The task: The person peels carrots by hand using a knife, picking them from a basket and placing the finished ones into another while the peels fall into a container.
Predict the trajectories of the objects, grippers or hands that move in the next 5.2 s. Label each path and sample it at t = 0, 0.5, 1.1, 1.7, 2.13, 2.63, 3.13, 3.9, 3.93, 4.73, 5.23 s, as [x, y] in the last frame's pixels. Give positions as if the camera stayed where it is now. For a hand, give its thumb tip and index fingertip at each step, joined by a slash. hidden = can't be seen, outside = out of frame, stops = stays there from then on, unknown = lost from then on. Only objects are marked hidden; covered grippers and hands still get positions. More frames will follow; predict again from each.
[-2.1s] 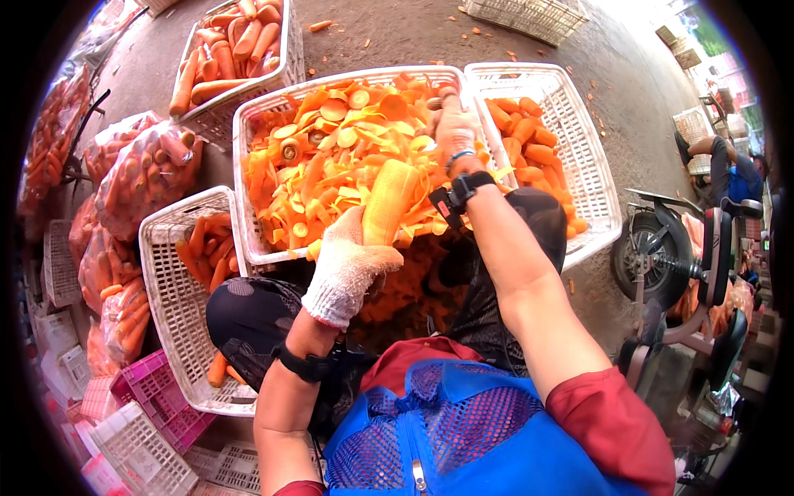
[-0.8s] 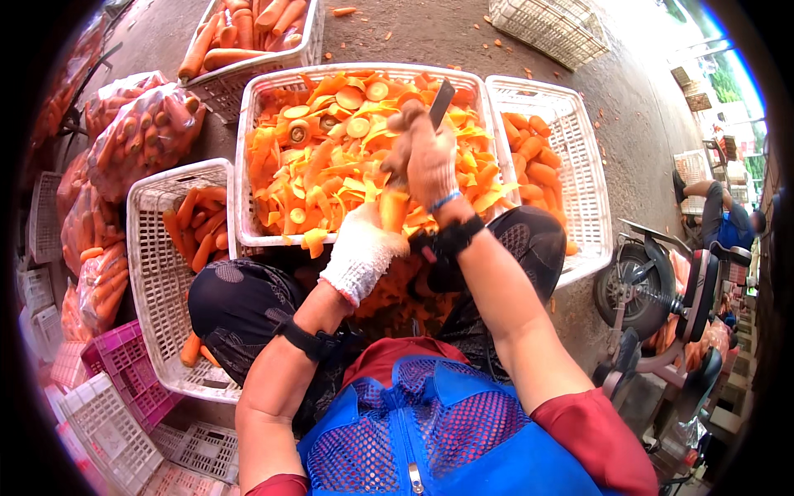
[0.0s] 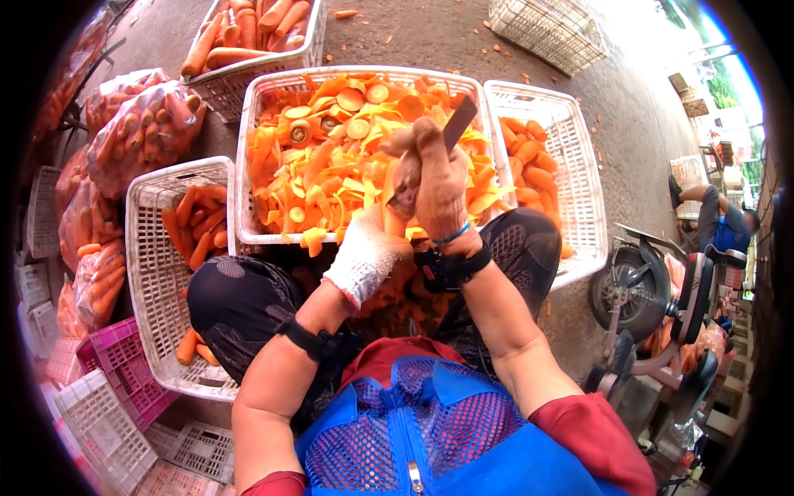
metal peeling knife: [433, 151] [464, 138] [435, 135] [440, 126] [447, 161] [449, 143] [432, 154] [474, 141] [476, 143] [458, 190] [450, 158]
medium carrot: [396, 218] [393, 203] [392, 215] [397, 212] [399, 213] [400, 220] [399, 217] [411, 209] [412, 208] [367, 187] [395, 229]
left hand: [417, 249]/[406, 224] [396, 249]/[386, 224] [411, 241]/[405, 227] [401, 244]/[392, 224] [412, 227]/[396, 201] [415, 246]/[409, 235] [406, 238]/[394, 217] [408, 244]/[395, 220] [408, 245]/[397, 221] [396, 210]/[390, 194] [419, 248]/[413, 227]
right hand: [431, 122]/[399, 144] [469, 106]/[445, 119] [434, 104]/[410, 125] [435, 104]/[415, 118] [459, 128]/[432, 136] [446, 111]/[423, 129] [436, 119]/[410, 135] [469, 113]/[455, 122] [466, 113]/[454, 123] [449, 169]/[433, 174] [457, 117]/[418, 131]

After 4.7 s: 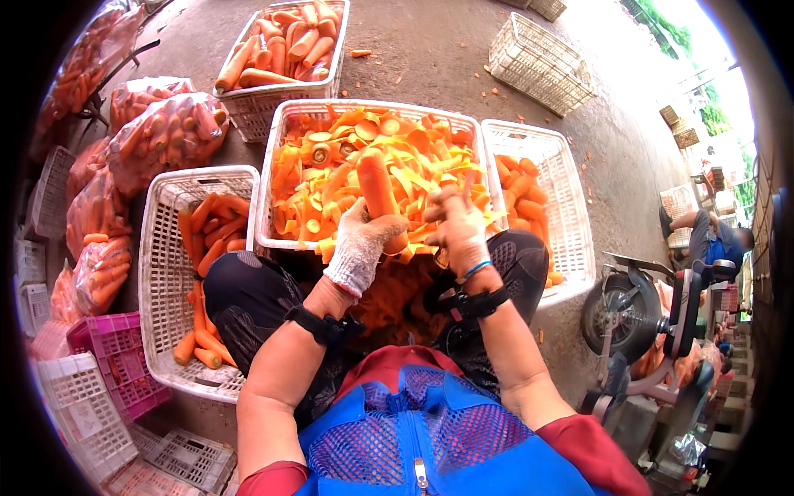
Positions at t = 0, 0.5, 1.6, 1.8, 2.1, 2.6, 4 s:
metal peeling knife: [457, 211] [451, 177] [457, 191] [453, 178] [491, 171] [484, 175] [498, 175]
medium carrot: [381, 201] [403, 237] [418, 233] [407, 235] [413, 224] [411, 222] [419, 221]
left hand: [404, 221]/[399, 209] [423, 252]/[418, 237] [432, 251]/[422, 232] [424, 256]/[413, 239] [416, 259]/[399, 232] [412, 252]/[389, 235] [409, 254]/[395, 235]
right hand: [449, 191]/[436, 197] [458, 143]/[426, 154] [469, 152]/[443, 156] [460, 149]/[432, 163] [498, 145]/[476, 154] [492, 146]/[468, 151] [509, 147]/[482, 152]

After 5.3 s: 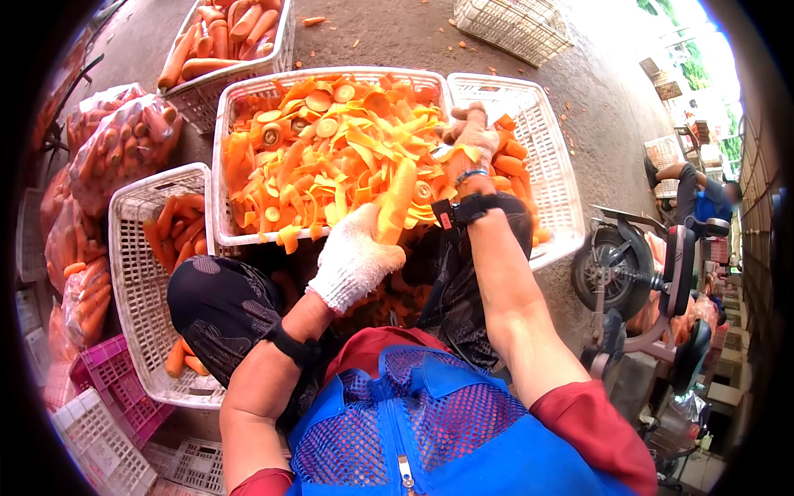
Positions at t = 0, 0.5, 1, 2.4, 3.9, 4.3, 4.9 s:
metal peeling knife: [469, 134] [466, 135] [437, 152] [407, 225] [516, 260] [527, 251] [550, 271]
medium carrot: [395, 206] [394, 203] [385, 208] [378, 267] [539, 249] [540, 243] [551, 228]
left hand: [390, 250]/[376, 224] [381, 240]/[365, 222] [402, 238]/[386, 213] [355, 313]/[388, 265] [511, 290]/[505, 264] [508, 261]/[513, 233] [544, 247]/[536, 221]
right hand: [472, 102]/[448, 114] [479, 101]/[452, 109] [444, 117]/[412, 130] [400, 229]/[411, 220] [514, 264]/[505, 256] [522, 240]/[506, 236] [552, 254]/[543, 257]

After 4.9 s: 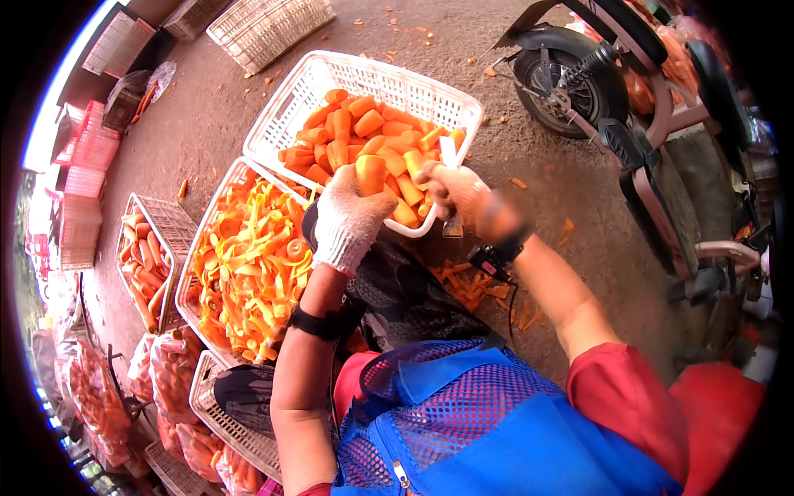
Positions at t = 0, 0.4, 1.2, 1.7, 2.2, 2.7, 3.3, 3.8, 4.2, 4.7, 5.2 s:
metal peeling knife: [450, 186] [461, 265] [358, 235] [377, 236] [374, 243] [356, 271] [222, 378] [233, 375] [242, 372] [261, 360] [264, 335]
medium carrot: [370, 177] [326, 164] hidden hidden hidden hidden hidden hidden hidden hidden hidden
large thick tapered carrot: hidden hidden [237, 384] [237, 384] [237, 378] [216, 427] outside [181, 485] [182, 480] [207, 458] [205, 435]
left hand: [390, 194]/[367, 180] [331, 233]/[306, 209] [274, 432]/[275, 436] [275, 389]/[262, 389] [262, 348]/[260, 350] [236, 403]/[243, 389] [235, 433]/[211, 418] [263, 398]/[243, 374] [273, 398]/[250, 366] [296, 384]/[270, 352] [287, 369]/[256, 346]
right hand: [432, 172]/[428, 183] [445, 247]/[434, 253] [334, 236]/[333, 231] [352, 235]/[356, 229] [352, 246]/[356, 236] [340, 277]/[341, 254] [218, 384]/[205, 370] [233, 370]/[223, 364] [245, 364]/[230, 361] [266, 344]/[252, 340] [279, 333]/[276, 324]

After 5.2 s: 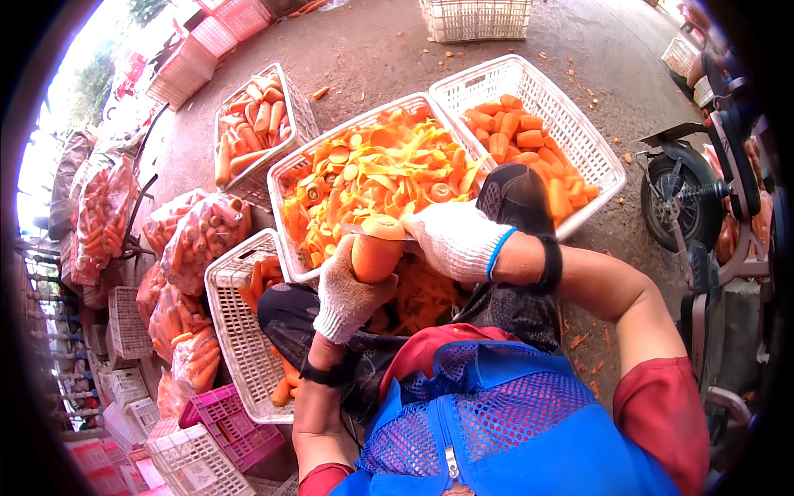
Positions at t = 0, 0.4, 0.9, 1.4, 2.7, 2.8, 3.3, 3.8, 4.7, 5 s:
metal peeling knife: [395, 236] [388, 213] [404, 183] [448, 159] [403, 219] [419, 194] [439, 169] [406, 176] [423, 126] [408, 148]
large thick tapered carrot: [376, 255] [360, 219] [331, 210] [373, 235] [373, 247] [374, 246] [372, 253] [373, 240] [339, 184] [340, 184]
left hand: [395, 279]/[376, 241] [394, 263]/[376, 234] [390, 260]/[385, 243] [386, 265]/[412, 256] [403, 276]/[402, 262] [404, 280]/[409, 260] [404, 271]/[408, 254] [412, 267]/[413, 250] [397, 232]/[392, 223] [398, 215]/[393, 200]
right hand: [414, 242]/[412, 233] [393, 211]/[393, 207] [400, 178]/[399, 187] [431, 153]/[417, 175] [418, 213]/[419, 210] [420, 196]/[424, 195] [428, 143]/[405, 174] [386, 159]/[379, 183] [408, 119]/[405, 131] [397, 125]/[385, 141]

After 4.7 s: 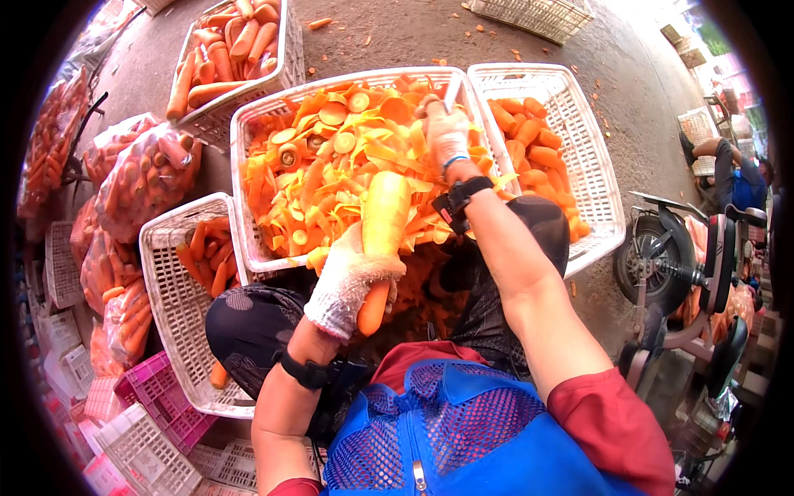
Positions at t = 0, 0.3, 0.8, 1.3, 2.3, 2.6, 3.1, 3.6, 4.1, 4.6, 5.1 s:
metal peeling knife: [444, 112] [428, 140] [400, 145] [391, 156] [439, 150] [415, 153] [436, 155] [430, 160] [447, 130] [463, 123] [453, 150]
large thick tapered carrot: [381, 243] [388, 239] [383, 252] [385, 238] [399, 230] [397, 248] [400, 228] [396, 247] [383, 216] [395, 226] [400, 222]
left hand: [400, 258]/[389, 237] [407, 240]/[393, 204] [406, 259]/[401, 237] [398, 257]/[380, 233] [418, 269]/[400, 235] [418, 278]/[401, 249] [414, 264]/[394, 229] [420, 261]/[412, 236] [403, 252]/[388, 231] [406, 272]/[388, 243] [422, 250]/[411, 222]
right hand: [429, 97]/[419, 108] [425, 108]/[400, 121] [385, 122]/[370, 148] [370, 134]/[353, 161] [441, 111]/[410, 135] [402, 124]/[382, 152] [432, 122]/[409, 133] [414, 131]/[390, 159] [443, 95]/[424, 123] [459, 91]/[445, 108] [453, 115]/[418, 133]

